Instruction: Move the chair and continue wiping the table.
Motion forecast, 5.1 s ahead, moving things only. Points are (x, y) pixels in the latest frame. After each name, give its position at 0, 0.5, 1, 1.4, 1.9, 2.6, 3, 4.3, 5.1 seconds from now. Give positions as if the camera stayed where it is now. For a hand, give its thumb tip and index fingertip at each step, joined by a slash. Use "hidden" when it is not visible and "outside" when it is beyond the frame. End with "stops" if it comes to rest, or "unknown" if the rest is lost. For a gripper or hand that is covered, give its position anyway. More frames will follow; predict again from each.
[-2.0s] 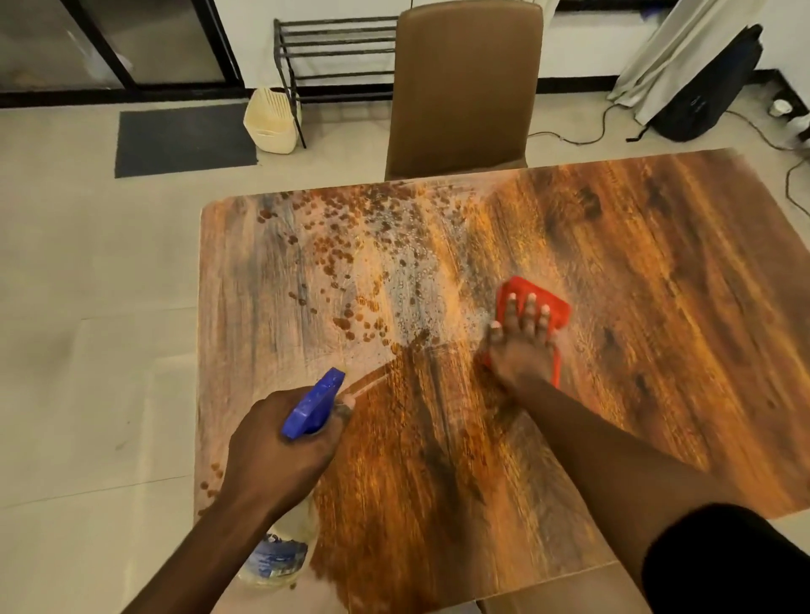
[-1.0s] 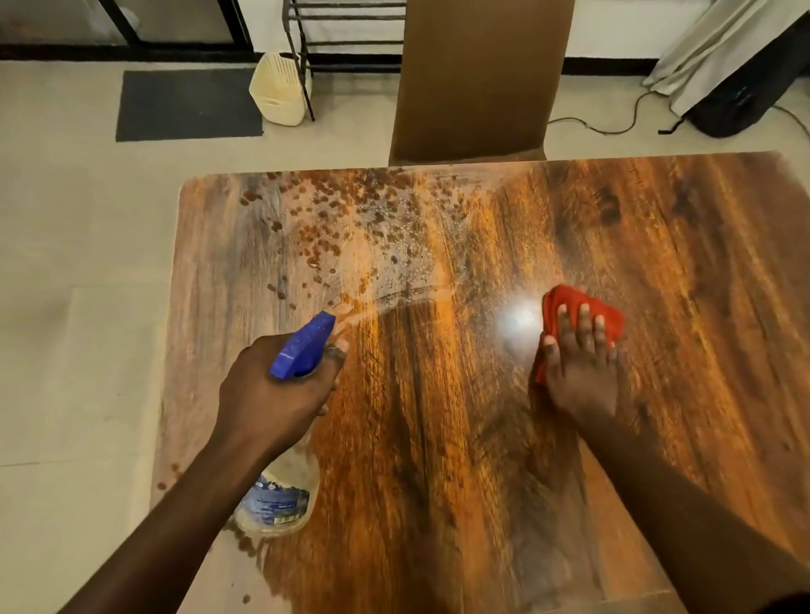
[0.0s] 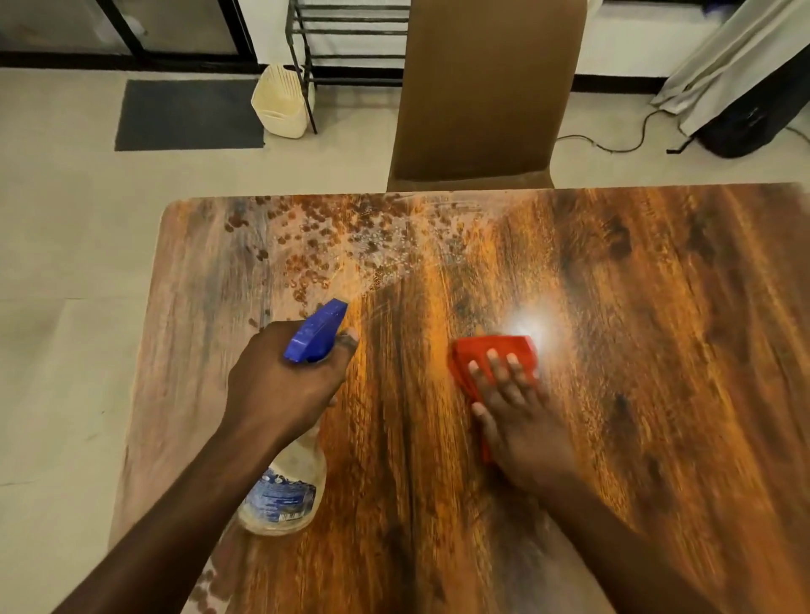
red cleaning cloth: (494, 367) (551, 214) (314, 300) (471, 339) (489, 188) (296, 422) (413, 302) (322, 347) (151, 318)
clear spray bottle with blue nozzle: (294, 449) (304, 414) (281, 425) (268, 426) (234, 455) (171, 489) (90, 484) (29, 448) outside
left hand: (350, 327)/(334, 361) (352, 302)/(339, 332) (328, 305)/(314, 339) (311, 313)/(298, 353) (272, 349)/(265, 380) (203, 355)/(194, 404) (115, 342)/(124, 375) (54, 311)/(63, 345) (20, 330)/(35, 375)
right hand: (482, 409)/(483, 362) (518, 219)/(538, 195) (290, 378)/(287, 339) (462, 381)/(460, 337) (453, 198)/(475, 173) (285, 487)/(261, 443) (393, 335)/(404, 292) (310, 388)/(311, 345) (141, 390)/(121, 343)

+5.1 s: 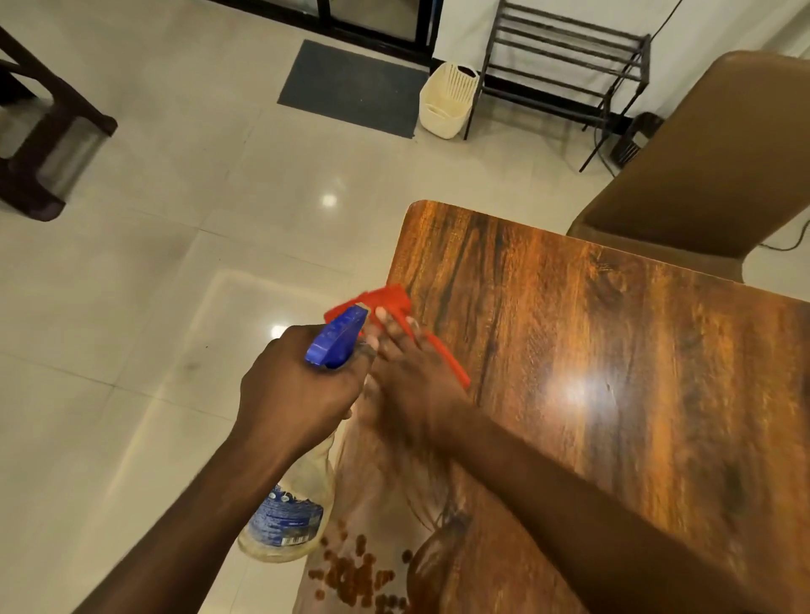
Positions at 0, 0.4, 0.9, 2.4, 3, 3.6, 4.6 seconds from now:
red cleaning cloth: (390, 317) (469, 434) (447, 222) (397, 503) outside (388, 430) (512, 576)
clear spray bottle with blue nozzle: (305, 463) (294, 510) outside outside outside outside outside
left hand: (377, 329)/(353, 369) (369, 379)/(350, 415) (331, 455)/(305, 488) outside outside outside outside
right hand: (364, 385)/(357, 332) (469, 487)/(457, 434) (419, 238)/(427, 204) (368, 543)/(365, 479) outside (353, 460)/(365, 404) (467, 584)/(500, 532)

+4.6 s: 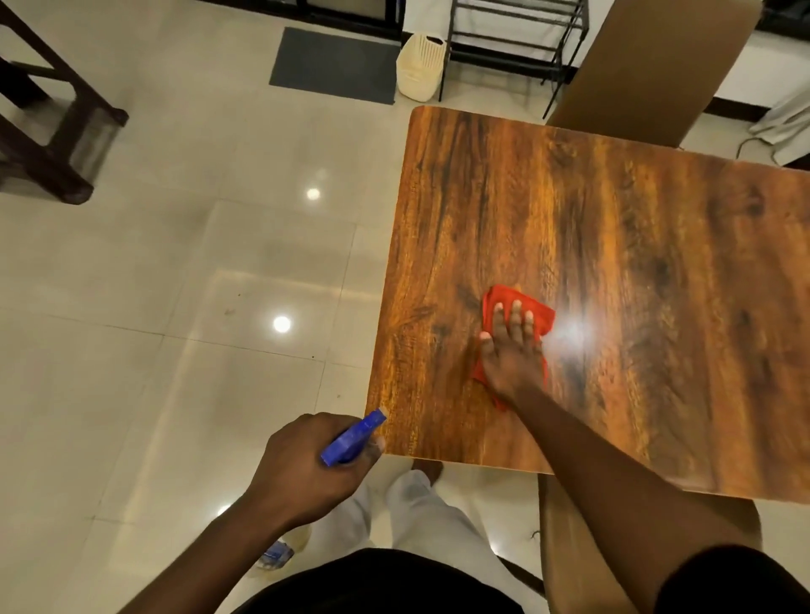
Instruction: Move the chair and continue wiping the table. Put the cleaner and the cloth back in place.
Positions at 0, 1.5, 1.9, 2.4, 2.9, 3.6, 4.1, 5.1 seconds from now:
red cleaning cloth: (516, 324) (465, 434) (624, 465) (782, 498) (567, 546) (300, 512) (240, 314) (287, 42)
clear spray bottle with blue nozzle: (294, 532) (354, 530) (475, 573) outside outside outside outside outside
left hand: (381, 437)/(359, 465) (454, 458)/(434, 470) (552, 490)/(524, 516) (589, 514)/(569, 544) (477, 557)/(467, 592) outside outside/(17, 302) outside
right hand: (487, 334)/(505, 305) (425, 464)/(449, 414) (597, 495)/(621, 448) (748, 507)/(783, 475) (606, 559)/(595, 495) (344, 487)/(317, 453) (222, 270)/(229, 272) (276, 6)/(319, 38)

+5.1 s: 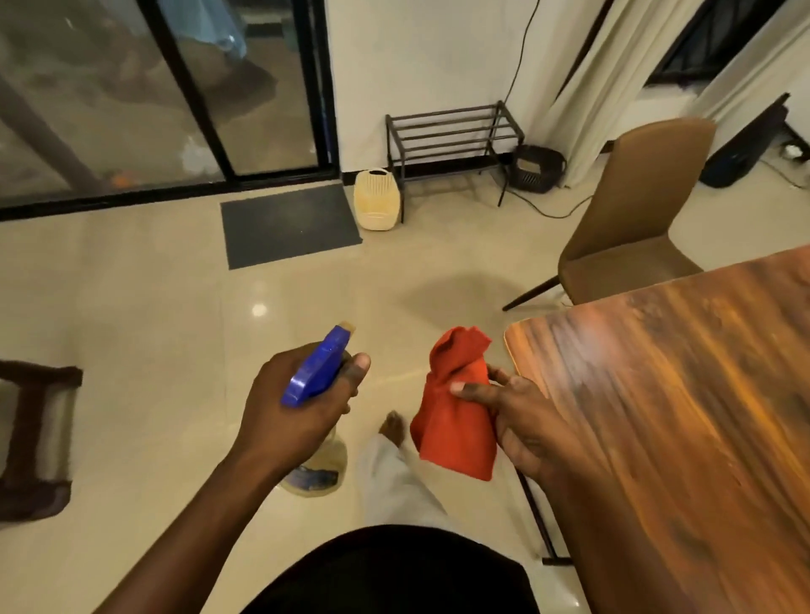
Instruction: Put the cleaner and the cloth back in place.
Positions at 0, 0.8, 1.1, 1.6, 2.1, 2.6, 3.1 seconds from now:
red cleaning cloth: (456, 405) (454, 139) (462, 89) (445, 83) (421, 130) stops
clear spray bottle with blue nozzle: (320, 446) (364, 71) (373, 46) (390, 76) (384, 149) (383, 180) (381, 193)
left hand: (361, 353)/(350, 375) (388, 39)/(384, 47) (389, 23)/(384, 35) (392, 62)/(388, 77) (387, 138)/(383, 151) (388, 169)/(382, 181) (380, 199)/(370, 190)
right hand: (453, 391)/(461, 364) (462, 114)/(469, 125) (471, 73)/(473, 77) (447, 69)/(449, 77) (419, 121)/(422, 123) (423, 131)/(429, 127) (427, 128)/(433, 123)

